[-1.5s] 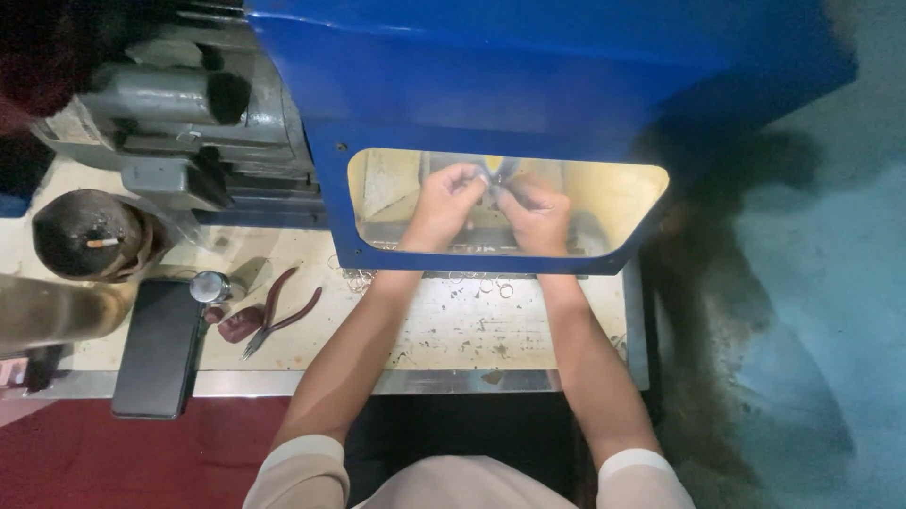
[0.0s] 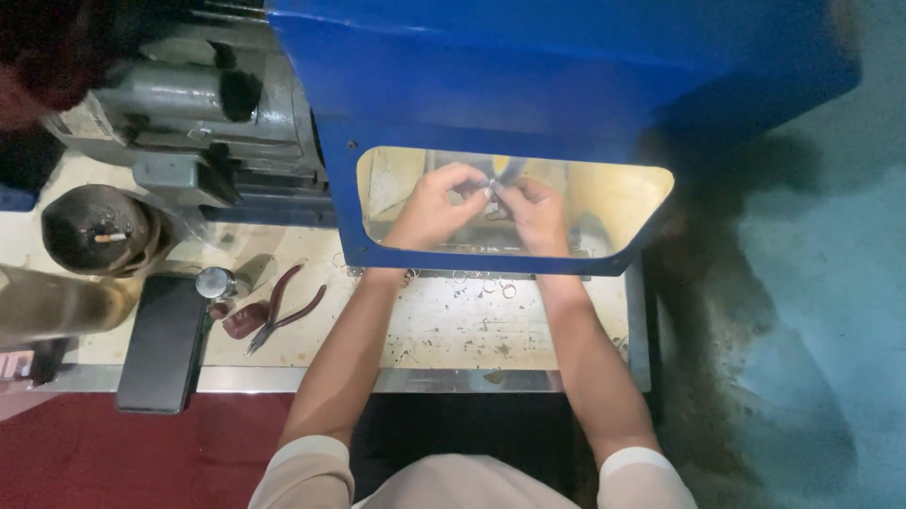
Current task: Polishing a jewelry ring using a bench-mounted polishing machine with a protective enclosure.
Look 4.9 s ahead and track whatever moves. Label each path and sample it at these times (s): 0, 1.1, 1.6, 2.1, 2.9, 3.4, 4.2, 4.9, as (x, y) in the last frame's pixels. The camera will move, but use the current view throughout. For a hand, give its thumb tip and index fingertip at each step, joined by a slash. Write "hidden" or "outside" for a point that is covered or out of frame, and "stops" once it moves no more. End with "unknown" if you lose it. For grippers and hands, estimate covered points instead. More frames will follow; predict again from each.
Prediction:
thin metal ring: (491, 185) (505, 353) (504, 425) (517, 502) outside outside outside (365, 418)
left hand: (488, 192)/(491, 178) (462, 243)/(467, 232) (481, 445)/(488, 426) outside outside outside outside (368, 420)/(349, 421)
right hand: (492, 182)/(495, 192) (513, 361)/(512, 356) (499, 435)/(518, 413) (506, 499)/(534, 478) outside outside/(537, 503) outside/(545, 508) (421, 278)/(422, 273)

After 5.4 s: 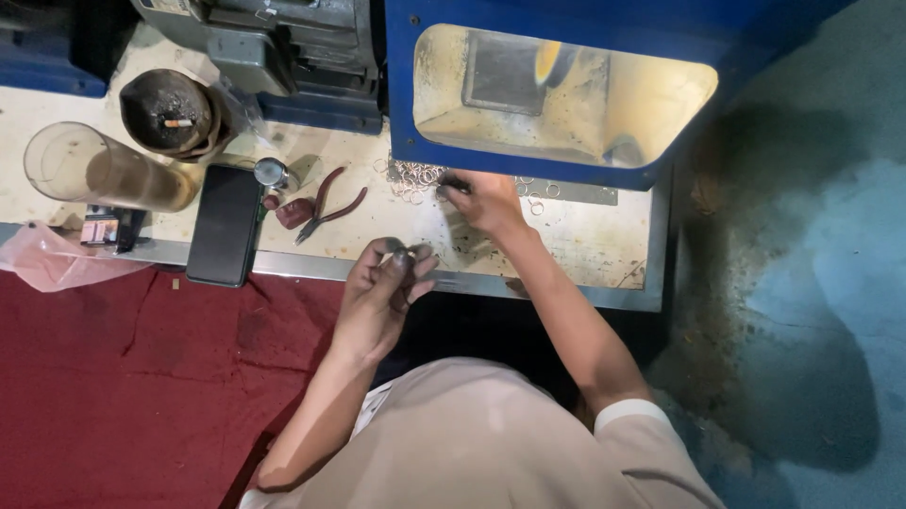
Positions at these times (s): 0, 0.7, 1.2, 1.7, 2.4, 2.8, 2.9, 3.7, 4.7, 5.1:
thin metal ring: (411, 254) (401, 232) (396, 232) (412, 224) (563, 251) (545, 265) (544, 266) (554, 276) (548, 307) (533, 305)
thin metal ring: hidden hidden hidden hidden (529, 319) (513, 333) (512, 333) (516, 341) (515, 333) (505, 332)
left hand: (401, 258)/(402, 254) (379, 228)/(402, 209) (386, 232)/(399, 207) (391, 222)/(412, 199) (461, 237)/(568, 208) (454, 247)/(550, 223) (452, 249)/(550, 225) (466, 254)/(560, 235) (465, 248)/(560, 226) (437, 246)/(541, 217)
right hand: (438, 193)/(434, 188) (438, 196)/(442, 192) (441, 202)/(435, 191) (459, 203)/(455, 194) (593, 286)/(615, 253) (560, 296)/(577, 250) (559, 299)/(574, 254) (555, 293)/(574, 255) (546, 326)/(559, 311) (553, 354)/(563, 321)

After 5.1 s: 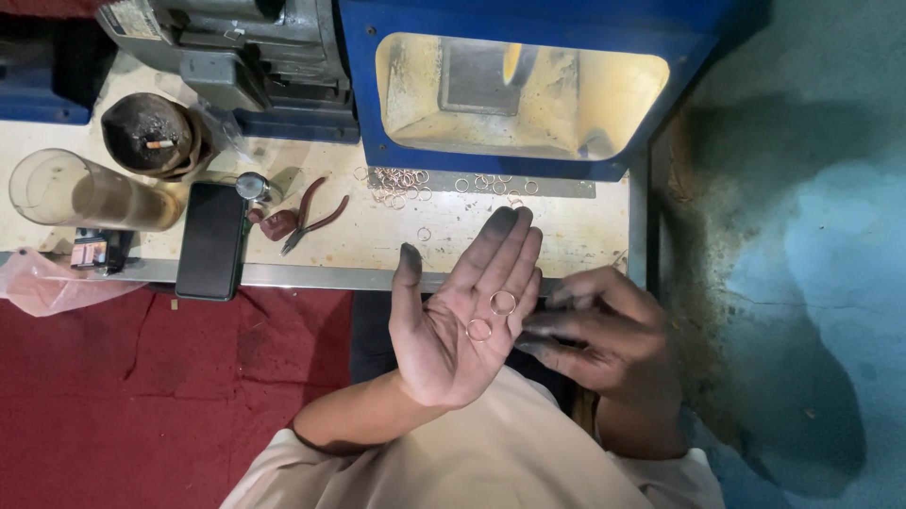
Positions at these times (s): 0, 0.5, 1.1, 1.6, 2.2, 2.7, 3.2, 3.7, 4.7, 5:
thin metal ring: (504, 301) (506, 302) (484, 312) (503, 338) (510, 359) (521, 376) hidden hidden hidden hidden
thin metal ring: (478, 329) (483, 329) (480, 322) (503, 341) (510, 361) (521, 381) hidden hidden hidden hidden
left hand: (407, 250)/(507, 216) (410, 253)/(510, 221) (396, 275)/(490, 208) (389, 318)/(490, 240) (380, 335)/(499, 265) (371, 335)/(484, 269) (292, 260)/(326, 244) (433, 216)/(436, 195) (452, 74)/(445, 58) (451, 74)/(443, 58)
right hand: (525, 348)/(532, 315) (502, 324)/(510, 302) (481, 328)/(480, 317) (499, 366)/(504, 329) (506, 391)/(508, 357) (507, 382)/(522, 375) (417, 224)/(423, 217) (460, 191)/(467, 187) (460, 69)/(473, 78) (457, 70)/(473, 72)

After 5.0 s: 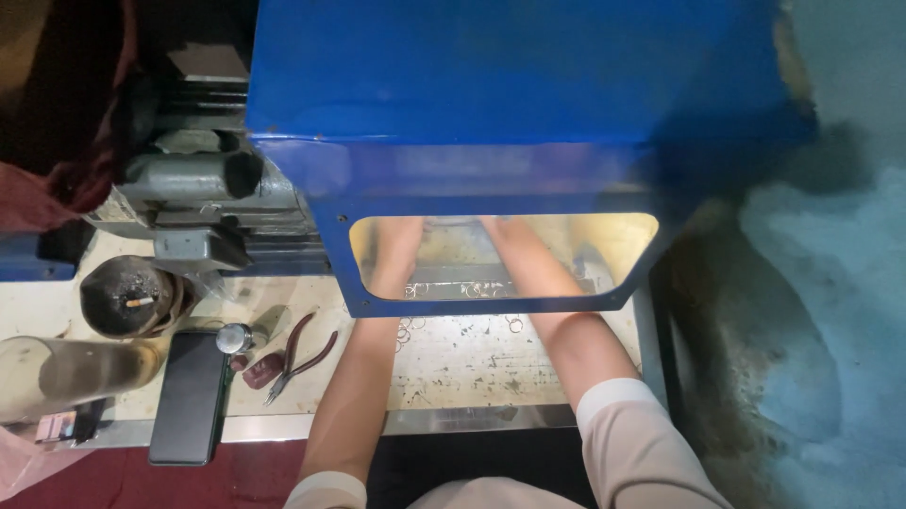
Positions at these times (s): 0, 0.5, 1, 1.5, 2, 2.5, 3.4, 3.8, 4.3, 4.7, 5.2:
thin metal ring: hidden hidden hidden (491, 228) (496, 221) (499, 224) (495, 215) (492, 210) (496, 224) stops
left hand: (438, 198)/(429, 183) (449, 202)/(440, 187) (466, 209)/(465, 196) (492, 229)/(490, 211) (498, 219)/(505, 217) (503, 218)/(511, 213) (491, 212)/(496, 206) (490, 207)/(494, 201) (492, 222)/(498, 213) (500, 213)/(502, 206) (492, 228)/(494, 217)
right hand: (444, 195)/(460, 190) (484, 232)/(513, 197) (500, 223)/(524, 179) (491, 234)/(496, 231) (498, 227)/(499, 235) (497, 232)/(500, 238) (490, 218)/(493, 227) (495, 217)/(498, 220) (500, 233)/(499, 233) (502, 223)/(502, 226) (496, 234)/(497, 230)

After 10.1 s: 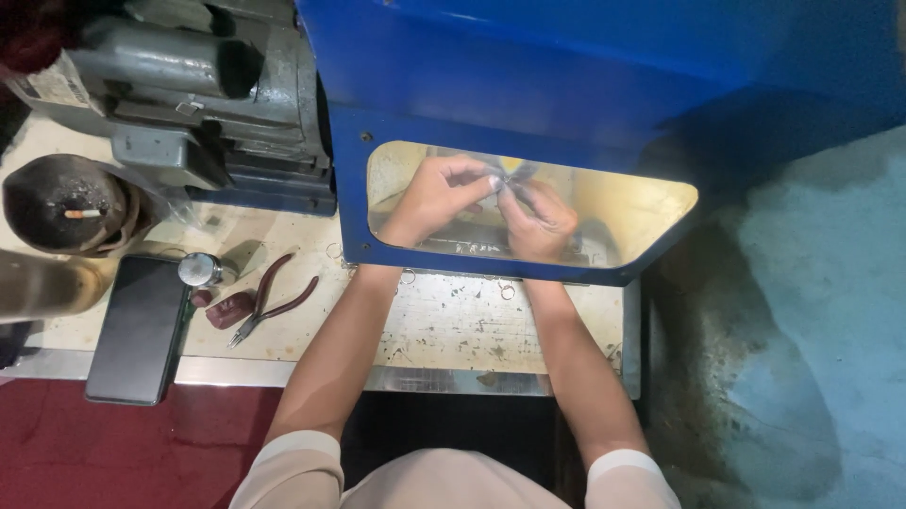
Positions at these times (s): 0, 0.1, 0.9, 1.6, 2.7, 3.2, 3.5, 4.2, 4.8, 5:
left hand: (506, 182)/(502, 168) (504, 178)/(501, 167) (503, 172)/(499, 165) (509, 176)/(512, 177) (504, 172)/(508, 168) (502, 172)/(509, 167) (488, 168)/(490, 164) (491, 169)/(499, 166) (490, 170)/(501, 169) (492, 189)/(504, 185)

